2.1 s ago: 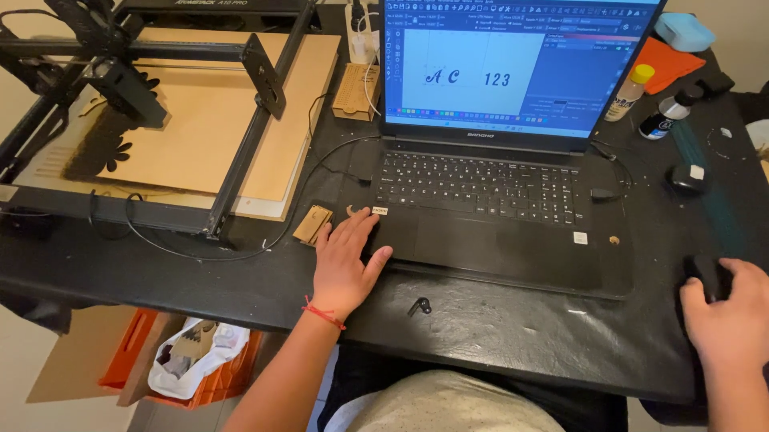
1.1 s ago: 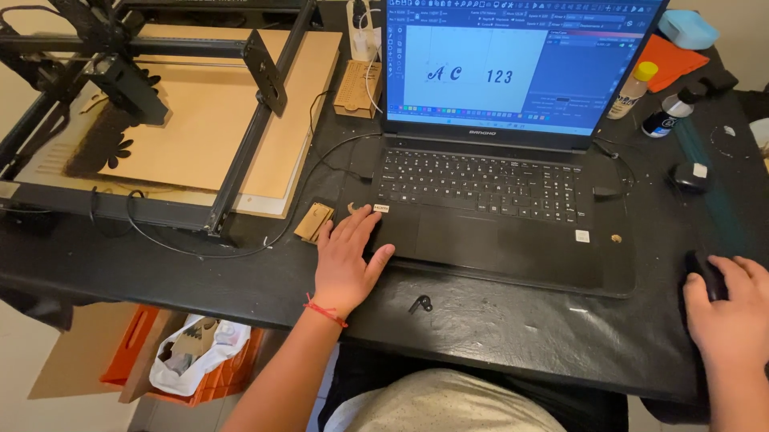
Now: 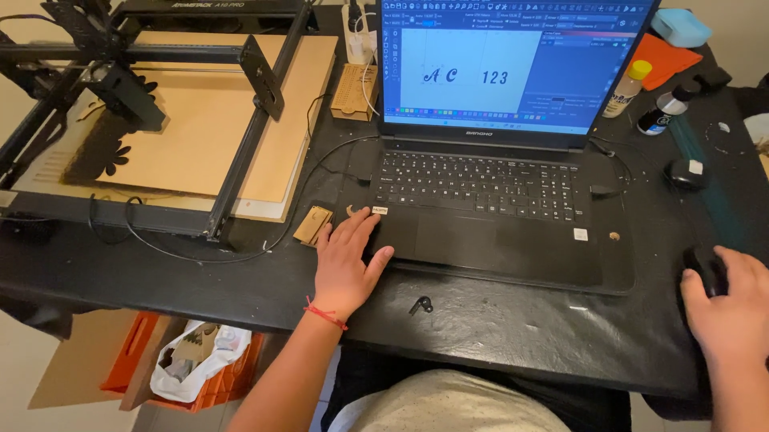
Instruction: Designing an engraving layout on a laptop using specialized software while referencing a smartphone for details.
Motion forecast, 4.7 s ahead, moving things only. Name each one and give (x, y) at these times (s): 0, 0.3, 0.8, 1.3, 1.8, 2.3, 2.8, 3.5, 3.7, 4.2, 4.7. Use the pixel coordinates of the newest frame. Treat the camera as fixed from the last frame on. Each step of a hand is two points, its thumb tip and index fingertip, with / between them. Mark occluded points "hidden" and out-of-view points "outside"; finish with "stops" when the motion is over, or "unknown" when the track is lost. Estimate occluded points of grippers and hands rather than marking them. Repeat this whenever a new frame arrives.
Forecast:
left hand: (389, 247)/(378, 218) (390, 248)/(380, 217) (389, 248)/(377, 217) (387, 250)/(375, 219) (385, 250)/(377, 221) (385, 249)/(376, 220) (386, 248)/(377, 219) (387, 250)/(378, 220) (408, 259)/(395, 224) (508, 206)/(519, 199) (547, 195)/(554, 198)
right hand: (693, 272)/(717, 250) (683, 261)/(707, 239) (534, 246)/(551, 212) (553, 227)/(561, 201) (696, 277)/(712, 254) (699, 276)/(711, 256) (698, 278)/(707, 259) (695, 274)/(707, 257) (695, 274)/(707, 256) (697, 273)/(718, 247) (698, 273)/(717, 252)

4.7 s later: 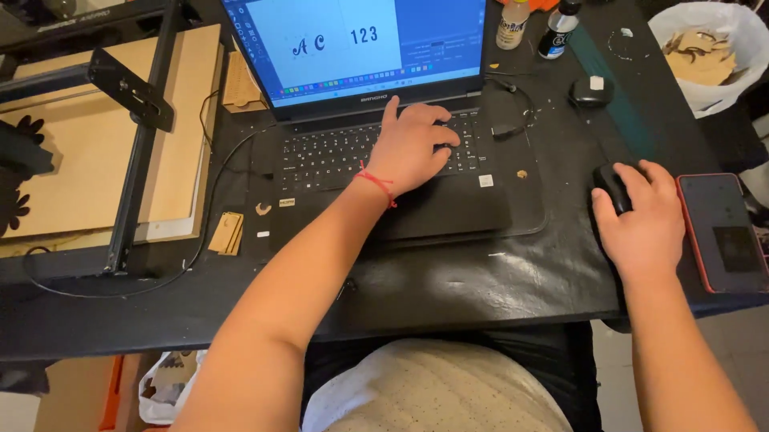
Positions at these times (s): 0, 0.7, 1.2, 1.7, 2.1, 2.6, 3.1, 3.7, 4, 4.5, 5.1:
left hand: (444, 149)/(455, 150) (444, 151)/(456, 153) (443, 146)/(459, 157) (442, 144)/(458, 161) (416, 135)/(434, 147) (424, 138)/(436, 119) (425, 139)/(447, 130) (443, 148)/(457, 159) (439, 149)/(458, 156) stops

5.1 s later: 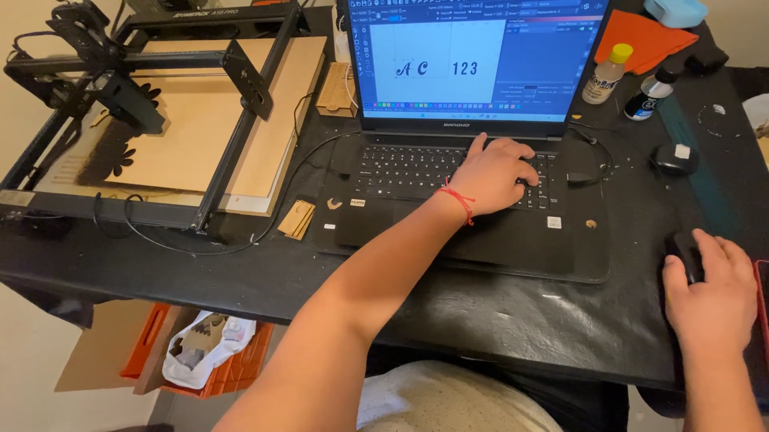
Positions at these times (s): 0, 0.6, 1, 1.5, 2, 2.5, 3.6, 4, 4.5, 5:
left hand: (515, 183)/(532, 189) (508, 183)/(534, 197) (509, 204)/(532, 214) (352, 232)/(363, 227) (336, 255)/(337, 239) stops
right hand: (675, 261)/(698, 232) (680, 260)/(701, 236) (681, 261)/(693, 241) (683, 263)/(697, 243) (685, 266)/(697, 248) stops

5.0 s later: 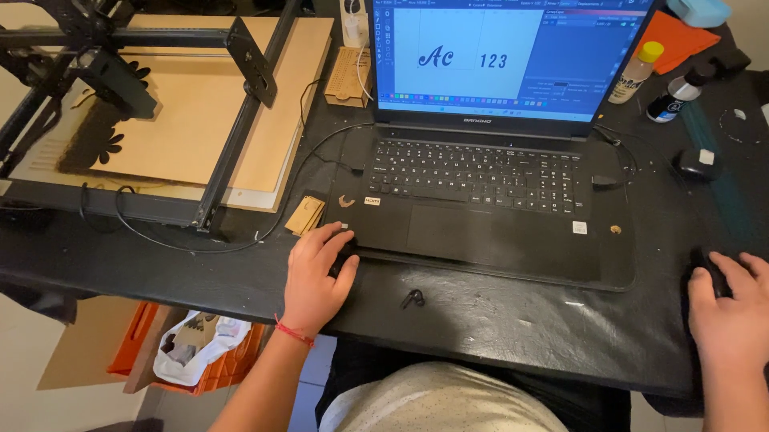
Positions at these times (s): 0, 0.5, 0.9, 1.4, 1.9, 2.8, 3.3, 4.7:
right hand: (702, 273)/(713, 258) (701, 273)/(711, 258) (700, 274)/(709, 257) (701, 273)/(711, 256) (704, 273)/(735, 251) (702, 272)/(717, 258) (705, 271)/(719, 258) (715, 281)/(726, 263)

